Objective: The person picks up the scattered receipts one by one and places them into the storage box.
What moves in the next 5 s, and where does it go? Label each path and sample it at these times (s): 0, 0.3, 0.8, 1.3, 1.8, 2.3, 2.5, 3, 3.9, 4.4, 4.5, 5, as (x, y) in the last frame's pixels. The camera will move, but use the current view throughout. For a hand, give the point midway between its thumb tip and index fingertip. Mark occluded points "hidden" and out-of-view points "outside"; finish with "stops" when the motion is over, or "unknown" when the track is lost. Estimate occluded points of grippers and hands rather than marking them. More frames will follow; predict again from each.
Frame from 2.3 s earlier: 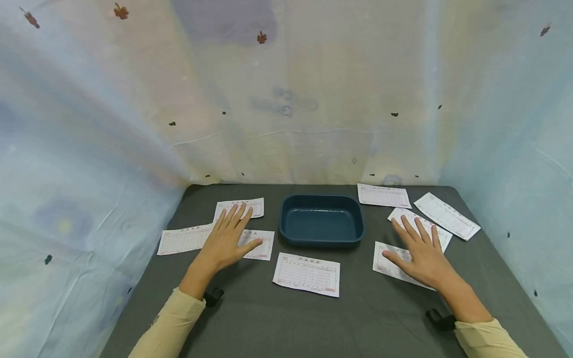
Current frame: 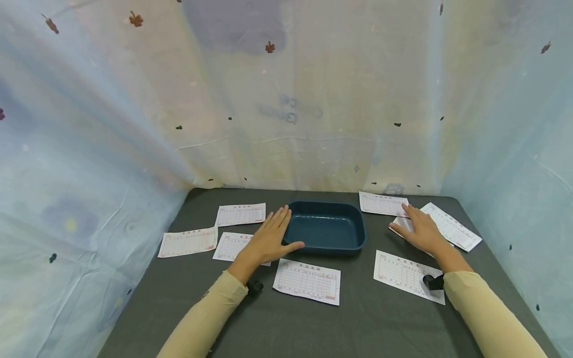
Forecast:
white paper receipt: (385, 204) (385, 204) (385, 204) (385, 204) (383, 206) (383, 205) (382, 205) (383, 206) (378, 197) (376, 191) (374, 192) (359, 205)
right hand: (395, 215) (398, 211) (402, 208) (402, 208) (400, 211) (400, 210) (400, 209) (407, 203) (403, 200) (402, 198) (400, 199) (387, 209)

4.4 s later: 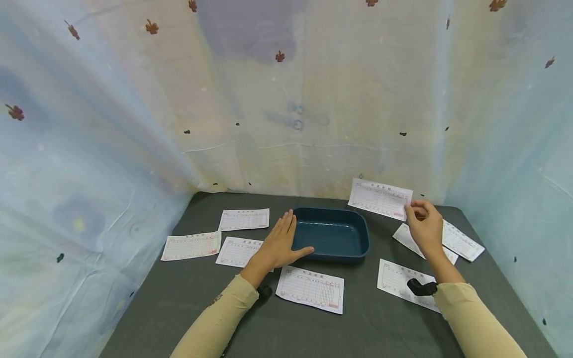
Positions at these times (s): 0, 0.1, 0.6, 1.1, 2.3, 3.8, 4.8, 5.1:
white paper receipt: (381, 199) (379, 199) (364, 212) (351, 222) (331, 232) (321, 243) stops
right hand: (406, 206) (405, 207) (391, 217) (377, 225) (352, 231) (357, 235) (399, 243) (415, 244)

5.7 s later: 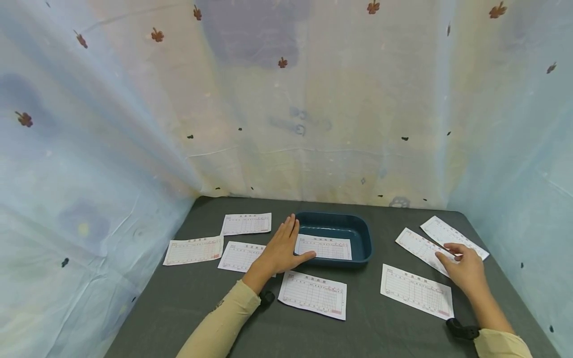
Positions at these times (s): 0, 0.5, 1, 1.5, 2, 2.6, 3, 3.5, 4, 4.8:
white paper receipt: (427, 251) (427, 251) (427, 251) (427, 251) (428, 251) (425, 250) (422, 247) (418, 239) (414, 232) (398, 227)
right hand: (439, 251) (446, 255) (449, 260) (450, 262) (447, 265) (446, 259) (445, 250) (437, 245) (434, 237) (420, 228)

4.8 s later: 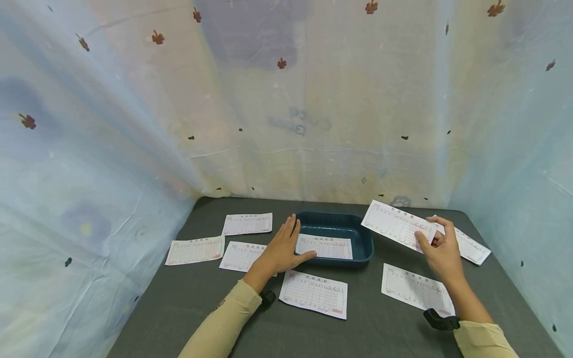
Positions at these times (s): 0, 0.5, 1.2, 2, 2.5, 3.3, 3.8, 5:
white paper receipt: (398, 226) (376, 229) (352, 239) (335, 240) (330, 244) (326, 245) stops
right hand: (421, 227) (395, 226) (366, 230) (348, 231) (343, 234) (343, 236) (345, 234) (383, 229)

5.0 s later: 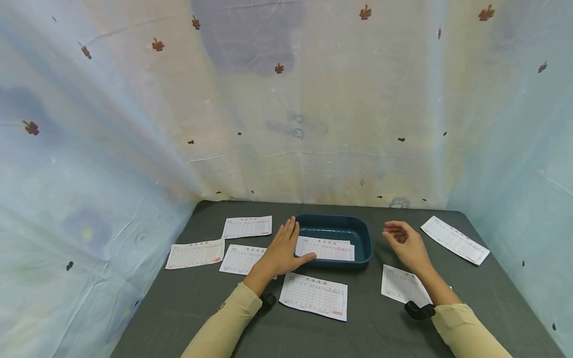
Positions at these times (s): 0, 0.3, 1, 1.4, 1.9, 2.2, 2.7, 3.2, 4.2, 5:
white paper receipt: (455, 241) (455, 241) (455, 241) (455, 241) (455, 241) (455, 241) (456, 241) (453, 239) (446, 236) (433, 223)
right hand: (382, 230) (396, 231) (431, 234) (454, 236) (474, 241) (478, 247) (477, 260) (475, 259) (475, 255) (459, 242)

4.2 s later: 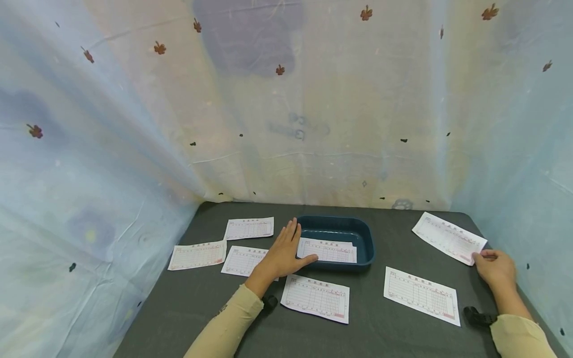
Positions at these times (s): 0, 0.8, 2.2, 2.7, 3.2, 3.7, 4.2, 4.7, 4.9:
white paper receipt: (449, 238) (436, 225) (393, 217) (370, 221) (349, 229) (338, 235) (336, 240) stops
right hand: (479, 257) (463, 244) (420, 234) (397, 235) (376, 237) (364, 240) (359, 243) stops

